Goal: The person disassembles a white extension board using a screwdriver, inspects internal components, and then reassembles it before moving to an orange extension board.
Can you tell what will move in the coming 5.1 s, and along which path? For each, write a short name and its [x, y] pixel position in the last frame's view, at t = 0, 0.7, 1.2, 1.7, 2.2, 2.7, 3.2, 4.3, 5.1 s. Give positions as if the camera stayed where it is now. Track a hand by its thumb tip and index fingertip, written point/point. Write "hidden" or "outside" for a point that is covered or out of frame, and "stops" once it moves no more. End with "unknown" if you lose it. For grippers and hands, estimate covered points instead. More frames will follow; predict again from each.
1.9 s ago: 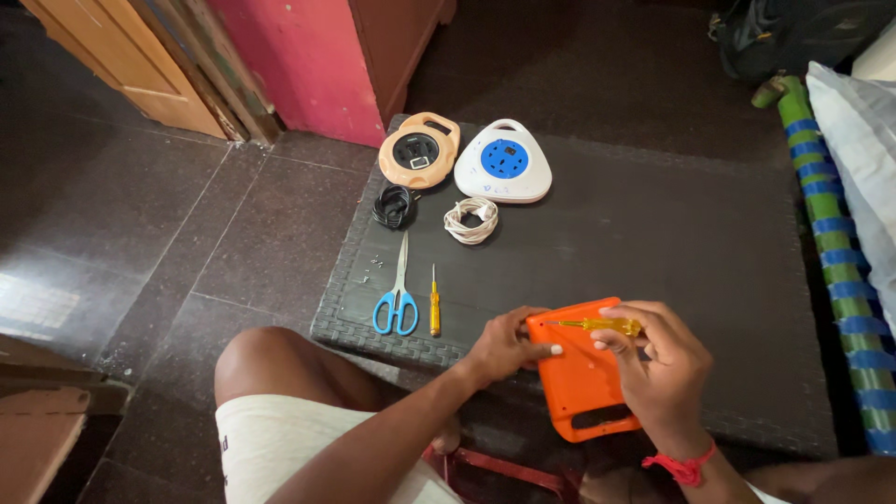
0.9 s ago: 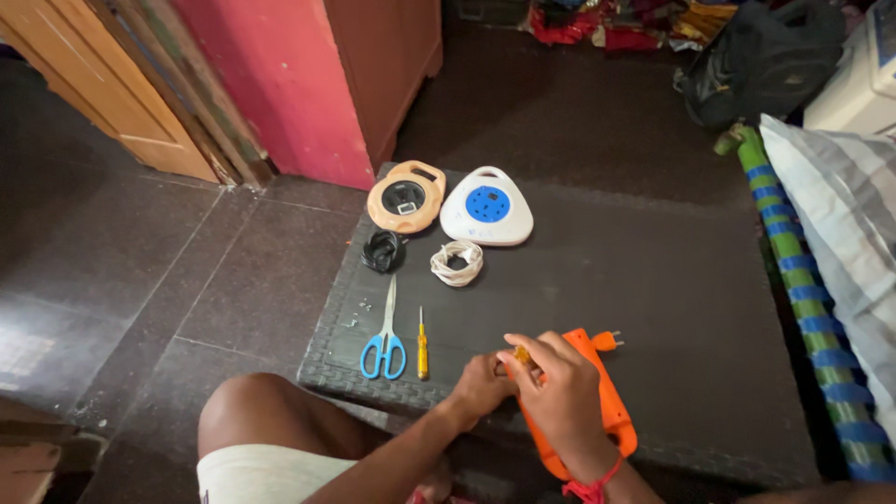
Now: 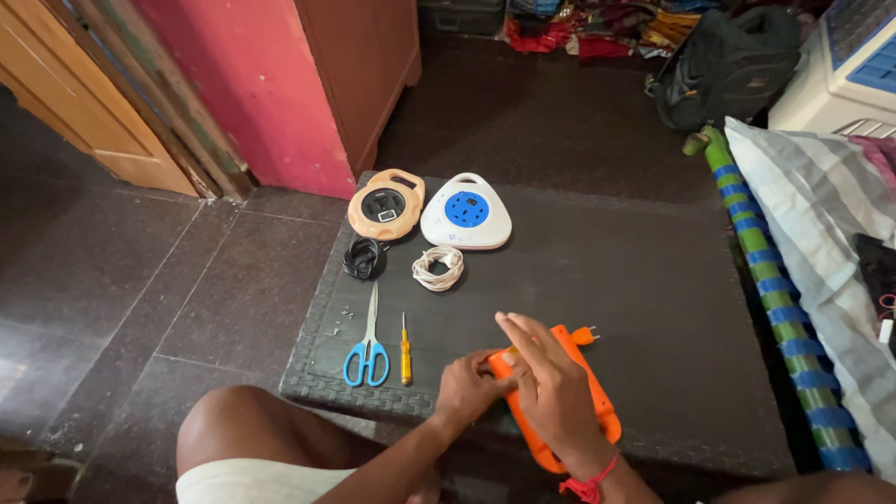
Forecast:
yellow screwdriver: [516, 347] [514, 347] [521, 333] [508, 336] [518, 328] [518, 333] stops
right hand: [510, 351]/[504, 318] [494, 340]/[517, 334] [512, 333]/[517, 318] [500, 343]/[496, 309] [501, 329]/[512, 315] [522, 328]/[509, 316] [506, 332]/[506, 300] [504, 342]/[504, 312] [523, 322]/[511, 310]

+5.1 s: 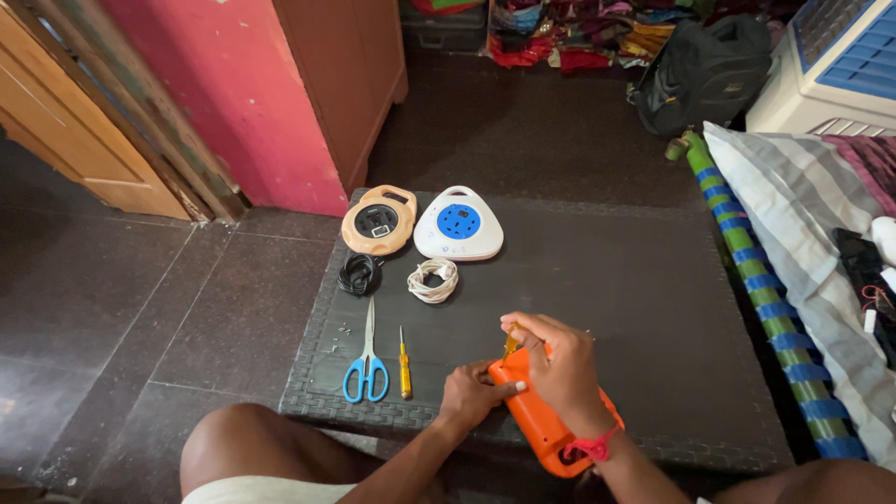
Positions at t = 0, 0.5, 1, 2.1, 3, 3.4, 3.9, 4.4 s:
orange extension board: [552, 410] [554, 410] [552, 410] [552, 408] [551, 403] [543, 379] [561, 378] [555, 385]
yellow screwdriver: [511, 343] [510, 342] [512, 338] [514, 344] [512, 346] [559, 339] [580, 367] [581, 369]
left hand: [521, 386]/[506, 365] [518, 385]/[505, 363] [520, 386]/[505, 365] [523, 386]/[506, 365] [519, 384]/[507, 363] [502, 368]/[479, 363] [505, 368]/[485, 335] [522, 386]/[516, 358]
right hand: [518, 327]/[507, 317] [514, 334]/[502, 306] [508, 328]/[513, 312] [512, 327]/[522, 306] [516, 338]/[497, 319] [592, 313]/[580, 307] [634, 341]/[613, 339] [634, 347]/[619, 345]

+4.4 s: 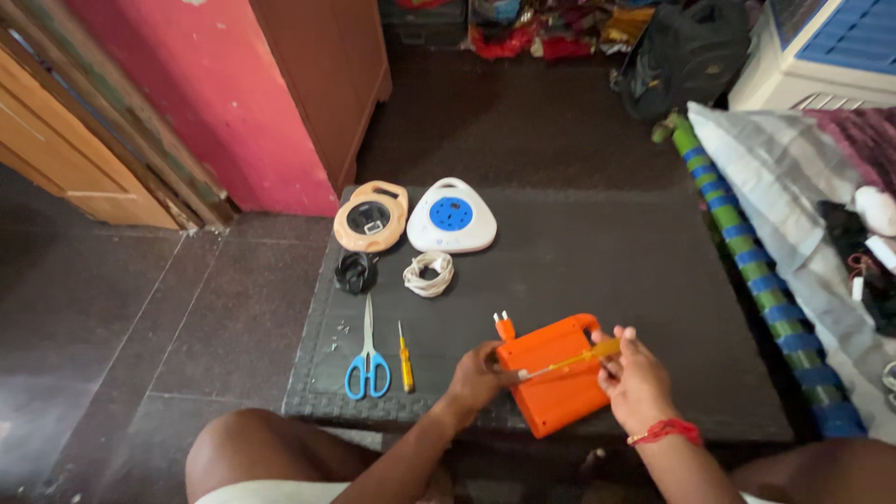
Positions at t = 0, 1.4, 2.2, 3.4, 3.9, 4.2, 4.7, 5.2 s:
yellow screwdriver: [581, 357] [528, 353] [522, 347] [519, 337] stops
right hand: [632, 331]/[617, 331] [522, 354]/[525, 328] [503, 345]/[506, 322] [512, 334]/[519, 318] [515, 330]/[507, 313] [514, 328]/[511, 314] [526, 323]/[513, 311] [518, 323]/[516, 308]

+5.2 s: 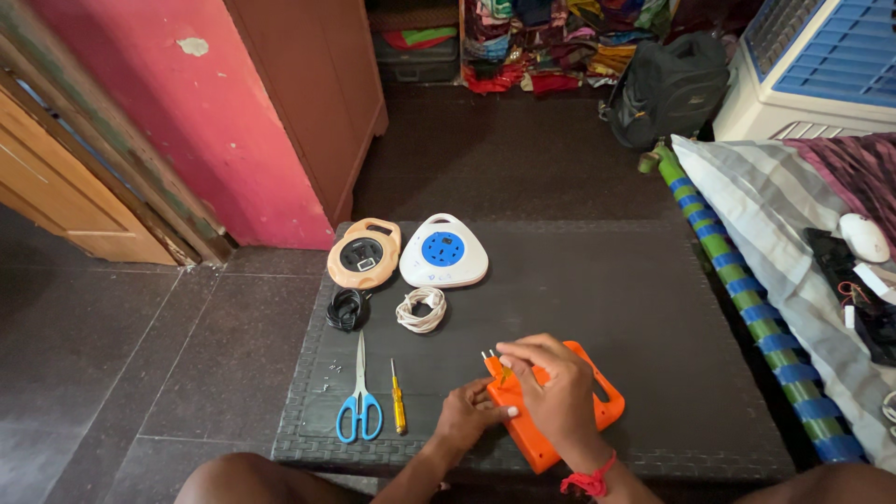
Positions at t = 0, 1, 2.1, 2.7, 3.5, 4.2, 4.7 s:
right hand: [505, 359]/[504, 344] [512, 358]/[502, 338] [518, 356]/[505, 341] [510, 361]/[505, 347] [525, 354]/[505, 341] [506, 366]/[499, 346] [513, 357]/[501, 344]

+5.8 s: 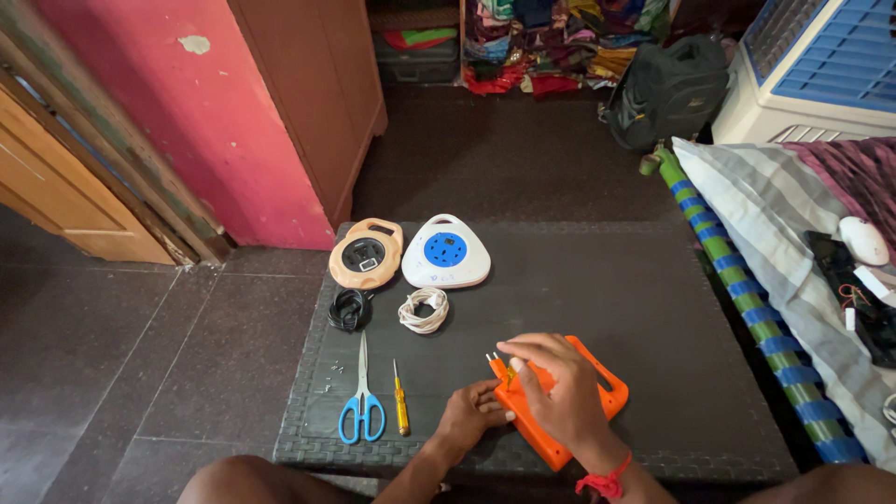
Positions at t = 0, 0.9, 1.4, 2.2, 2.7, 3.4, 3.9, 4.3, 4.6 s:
right hand: [519, 358]/[506, 343] [535, 353]/[518, 332] [525, 361]/[503, 345] [517, 359]/[507, 338] [515, 358]/[506, 347] [521, 357]/[515, 343] [520, 355]/[511, 336] [531, 357]/[513, 338] [535, 353]/[524, 338]

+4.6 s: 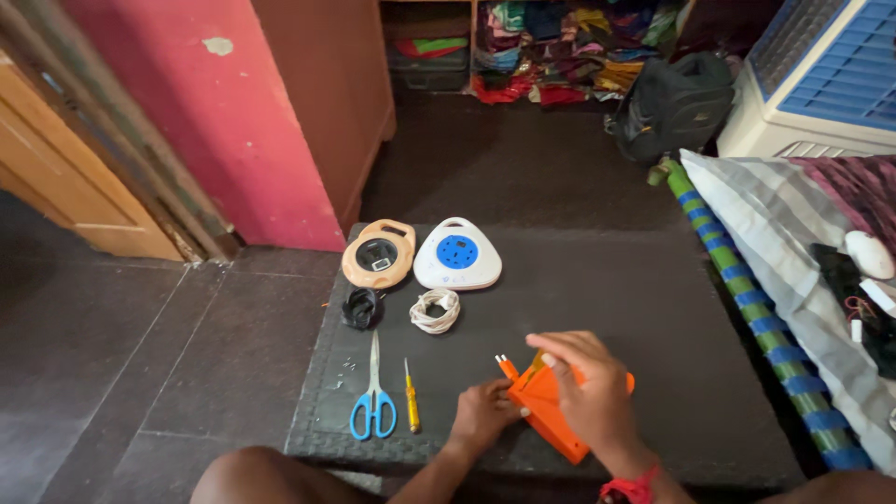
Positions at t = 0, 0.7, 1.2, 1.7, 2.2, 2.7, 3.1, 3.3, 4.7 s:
orange extension board: [567, 402] [574, 390] [574, 390] [574, 390] [574, 390] [588, 416] [573, 419] [574, 418] [569, 402]
yellow screwdriver: [535, 365] [446, 379] [392, 348] [413, 357] [418, 393] stops
amber tester screwdriver: [410, 398] [416, 394] [420, 391] [501, 426] [638, 376] [630, 384] [613, 380] [601, 362] [565, 414]
left hand: [525, 412]/[511, 384] [436, 340]/[451, 338] [416, 369]/[413, 345] [436, 384]/[426, 379] [488, 401]/[477, 354] [532, 414]/[522, 409] [519, 393]/[516, 385] [517, 398]/[525, 392] [514, 400]/[519, 385]
right hand: [548, 351]/[537, 336] [457, 414]/[465, 398] [428, 414]/[425, 386] [518, 414]/[515, 408] [647, 406]/[645, 418] [610, 417]/[634, 412] [605, 407]/[616, 402] [614, 376]/[611, 375] [561, 420]/[562, 404]

